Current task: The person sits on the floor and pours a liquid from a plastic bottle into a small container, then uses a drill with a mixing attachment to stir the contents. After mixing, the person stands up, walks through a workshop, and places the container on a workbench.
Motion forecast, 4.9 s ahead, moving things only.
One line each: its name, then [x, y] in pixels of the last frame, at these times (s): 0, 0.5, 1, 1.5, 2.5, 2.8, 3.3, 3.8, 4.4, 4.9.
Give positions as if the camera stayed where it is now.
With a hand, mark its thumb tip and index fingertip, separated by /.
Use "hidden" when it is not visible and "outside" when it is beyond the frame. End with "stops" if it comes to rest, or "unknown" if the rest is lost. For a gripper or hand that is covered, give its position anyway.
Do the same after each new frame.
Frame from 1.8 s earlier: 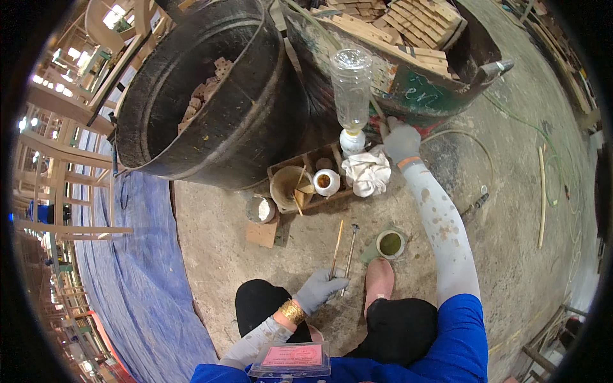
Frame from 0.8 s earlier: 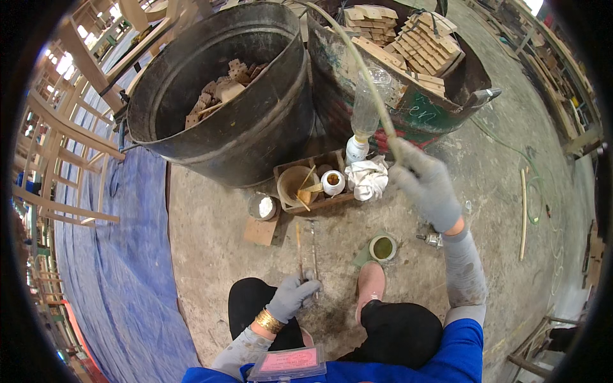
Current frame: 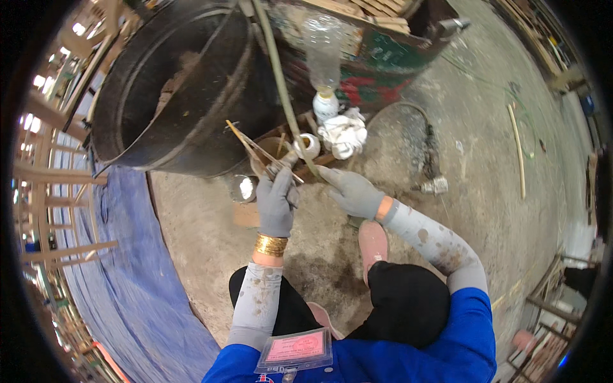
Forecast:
pale green air hose: [284, 98] [388, 126] stops
metal pneumatic drill: [435, 184] [435, 184] [435, 184] [435, 184] [447, 185] [458, 175] [454, 182] [468, 187] [480, 185] [483, 188]
metal mixing rod: [270, 157] [272, 150] [285, 160] [290, 166] [317, 175] [360, 184] [384, 180] [401, 154] [415, 149] [424, 142]
thin wooden stick: [245, 144] [248, 138] [261, 148] [267, 152] [318, 169] [361, 180] [375, 167] [393, 148] [406, 140] [417, 136]
left hand: [284, 168]/[290, 161] [287, 159]/[290, 155] [301, 167]/[308, 161] [305, 171]/[312, 167] [336, 197]/[338, 201] [374, 210]/[374, 216] [393, 186]/[395, 196] [417, 159]/[419, 165] [431, 153]/[432, 157] [441, 153]/[439, 158]
right hand: [330, 190]/[317, 166] [386, 168]/[379, 156] [436, 163]/[430, 154] [440, 171]/[431, 167] [448, 202]/[452, 199] [457, 195]/[461, 185] [456, 205]/[456, 198] [469, 214]/[467, 200] [477, 214]/[472, 199] [476, 218]/[472, 202]

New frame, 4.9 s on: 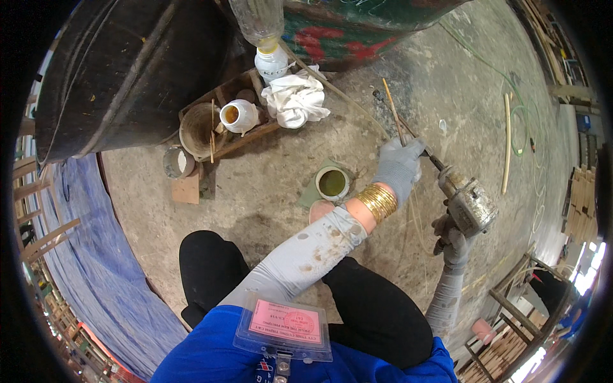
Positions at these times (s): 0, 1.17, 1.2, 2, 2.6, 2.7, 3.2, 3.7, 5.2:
metal pneumatic drill: [468, 201] [463, 214] [463, 216] [466, 214] [420, 220] [408, 221] [378, 204] [365, 196] [372, 191]
metal mixing rod: [401, 121] [429, 120] [430, 119] [426, 122] [360, 185] [353, 189] [340, 190] [331, 193] [336, 186]
thin wooden stick: [394, 111] [412, 100] [413, 102] [425, 112] [354, 176] [347, 180] [283, 153] hidden hidden
left hand: [422, 139]/[419, 145] [442, 136]/[442, 139] [442, 135]/[443, 138] [444, 146]/[443, 159] [377, 189]/[378, 200] [370, 193]/[372, 203] [305, 171]/[298, 162] outside outside
right hand: [452, 230]/[450, 205] [435, 230]/[444, 212] [435, 230]/[445, 212] [436, 226]/[443, 205] [415, 247]/[416, 223] [408, 247]/[410, 225] [377, 231]/[381, 216] [354, 218]/[354, 202] [356, 212]/[361, 200]

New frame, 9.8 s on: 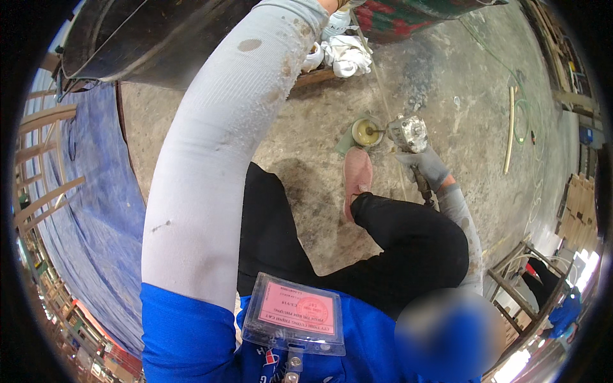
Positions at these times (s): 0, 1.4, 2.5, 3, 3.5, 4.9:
right hand: [398, 155]/[399, 150] [403, 157]/[402, 154] [402, 155]/[405, 154] [398, 159]/[402, 157] [398, 157]/[401, 154] [401, 168]/[400, 160]

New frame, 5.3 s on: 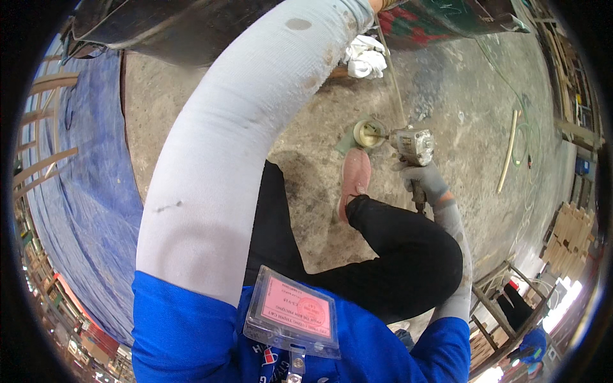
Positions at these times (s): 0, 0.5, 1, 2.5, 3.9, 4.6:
metal pneumatic drill: [413, 146] [412, 148] [410, 147] [406, 137] stops

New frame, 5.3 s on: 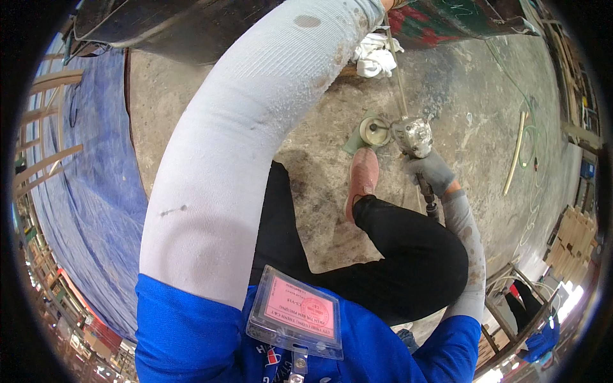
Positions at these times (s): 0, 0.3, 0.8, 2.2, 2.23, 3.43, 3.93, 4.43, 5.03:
right hand: [406, 166]/[404, 157] [406, 167]/[402, 156] [406, 169]/[403, 158] [408, 177]/[409, 173] [408, 177]/[409, 173] [411, 172]/[406, 160] [410, 174]/[405, 161] [407, 175]/[404, 162] [415, 161]/[405, 156]

